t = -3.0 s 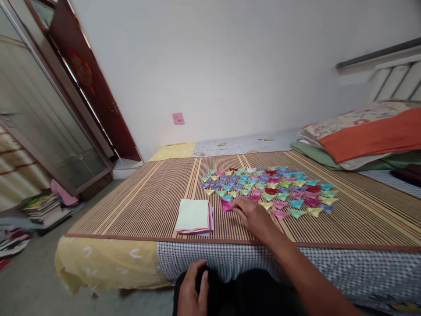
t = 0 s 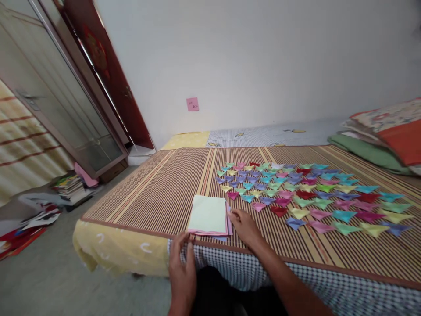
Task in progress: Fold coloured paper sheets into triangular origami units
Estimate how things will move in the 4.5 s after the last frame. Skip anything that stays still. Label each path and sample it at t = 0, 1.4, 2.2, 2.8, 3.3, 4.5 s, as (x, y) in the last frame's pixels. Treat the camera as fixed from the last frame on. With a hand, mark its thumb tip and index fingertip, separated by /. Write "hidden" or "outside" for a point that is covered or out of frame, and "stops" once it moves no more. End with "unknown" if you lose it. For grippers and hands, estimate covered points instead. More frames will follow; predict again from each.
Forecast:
stack of coloured paper squares: (210, 219) (193, 218) (194, 218) (190, 216) stops
light green paper sheet: (208, 214) (192, 214) (192, 212) (193, 212) (193, 212) (253, 313)
left hand: (192, 243)/(191, 233) (182, 211)/(179, 207) (197, 223)/(195, 211) (185, 210)/(181, 199) (185, 210)/(183, 204) (208, 272)/(196, 273)
right hand: (228, 212)/(228, 214) (202, 220)/(206, 213) (244, 257)/(237, 252) (259, 287)/(254, 289) (261, 293)/(256, 296) (290, 293)/(272, 285)

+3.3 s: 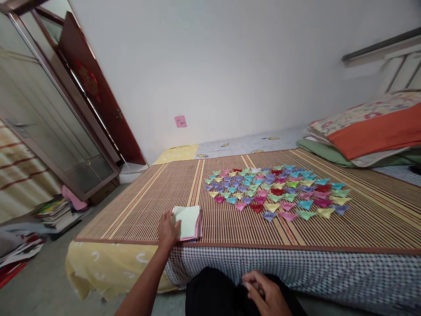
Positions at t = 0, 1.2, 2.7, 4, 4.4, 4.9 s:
light green paper sheet: (185, 221) (224, 276) (217, 180) (212, 189) (209, 186) (213, 181)
left hand: (177, 220)/(176, 215) (192, 257)/(185, 262) (206, 185)/(203, 192) (201, 185)/(205, 187) (208, 187)/(210, 194) (213, 184)/(218, 189)
right hand: (245, 281)/(243, 286) (250, 261)/(244, 263) (239, 181)/(240, 188) (222, 186)/(226, 194) (227, 185)/(225, 178) (224, 184)/(225, 191)

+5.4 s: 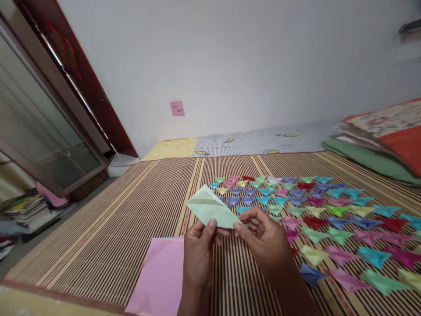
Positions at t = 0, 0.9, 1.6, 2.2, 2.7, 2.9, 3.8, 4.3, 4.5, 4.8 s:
light green paper sheet: (212, 210) (233, 211) (221, 222) (225, 237) (222, 237) (220, 238) (222, 228) (231, 241) (235, 242) (233, 230)
left hand: (219, 217)/(220, 223) (220, 219)/(230, 237) (217, 218)/(222, 231) (216, 222)/(220, 226) (214, 220)/(219, 225) (215, 220)/(220, 221) (224, 228)/(226, 233) (226, 231)/(232, 235) (230, 232)/(237, 238) (229, 227)/(232, 232)
right hand: (234, 221)/(240, 222) (246, 220)/(244, 222) (251, 215)/(243, 205) (239, 236)/(242, 244) (246, 229)/(234, 221) (244, 243)/(226, 235) (238, 230)/(237, 223) (240, 223)/(234, 224) (237, 229)/(232, 236) (238, 231)/(235, 240)

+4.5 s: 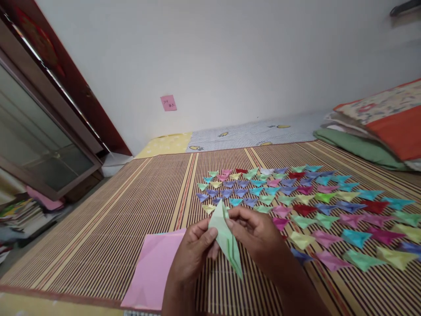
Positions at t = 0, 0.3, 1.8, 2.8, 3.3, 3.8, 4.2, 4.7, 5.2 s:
light green paper sheet: (224, 233) (222, 223) (214, 229) (226, 236) (222, 227) (217, 232) (213, 234) (217, 231) (228, 232)
left hand: (219, 225)/(227, 230) (218, 220)/(222, 224) (212, 223)/(213, 213) (218, 222)/(228, 228) (211, 219)/(215, 208) (211, 219)/(219, 217) (215, 222)/(214, 216) (225, 228)/(215, 208) (229, 229)/(222, 231)
right hand: (225, 221)/(221, 228) (227, 223)/(225, 232) (231, 215)/(220, 214) (224, 215)/(222, 221) (225, 213)/(230, 226) (225, 212)/(222, 216) (225, 216)/(221, 219) (227, 216)/(228, 223) (227, 213)/(227, 221)

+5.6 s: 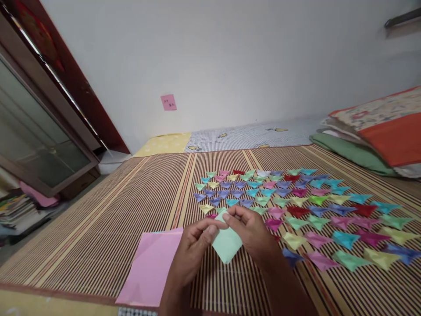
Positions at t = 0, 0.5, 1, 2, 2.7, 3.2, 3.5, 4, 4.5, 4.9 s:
light green paper sheet: (227, 239) (220, 234) (217, 231) (217, 238) (221, 243) (218, 239) (214, 232) (215, 234) (216, 241) (218, 240)
left hand: (216, 225)/(225, 223) (205, 215)/(220, 221) (215, 222)/(214, 227) (220, 227)/(217, 238) (225, 239)/(219, 242) (224, 233)/(218, 236) (214, 222)/(215, 226) (218, 226)/(215, 227) (220, 230)/(217, 237) (223, 236)/(218, 241)
right hand: (222, 211)/(224, 220) (225, 227)/(222, 228) (222, 217)/(225, 227) (222, 222)/(226, 230) (220, 229)/(225, 232) (223, 228)/(226, 226) (230, 229)/(231, 233) (228, 226)/(231, 229) (224, 230)/(225, 236) (223, 224)/(226, 230)

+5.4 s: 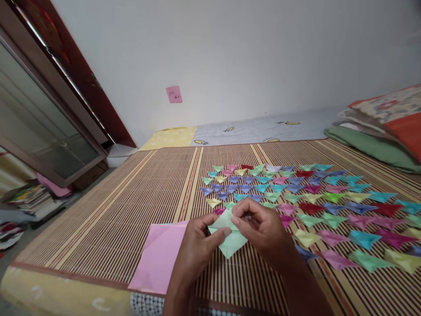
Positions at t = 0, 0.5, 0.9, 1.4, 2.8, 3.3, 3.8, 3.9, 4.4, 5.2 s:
light green paper sheet: (229, 233) (228, 235) (225, 236) (224, 227) (217, 216) (214, 214) (214, 218) (214, 220) (214, 223) (230, 229)
left hand: (233, 230)/(229, 232) (232, 229)/(228, 234) (230, 231)/(226, 236) (229, 222)/(222, 228) (208, 211)/(211, 200) (212, 211)/(207, 201) (214, 209)/(205, 197) (214, 211)/(210, 206) (217, 213)/(214, 219) (227, 221)/(228, 222)
right hand: (233, 217)/(237, 222) (229, 223)/(231, 222) (226, 229)/(236, 238) (231, 219)/(239, 229) (237, 213)/(223, 209) (233, 211)/(226, 199) (229, 212)/(227, 222) (229, 212)/(228, 225) (224, 213)/(227, 228) (235, 206)/(231, 214)

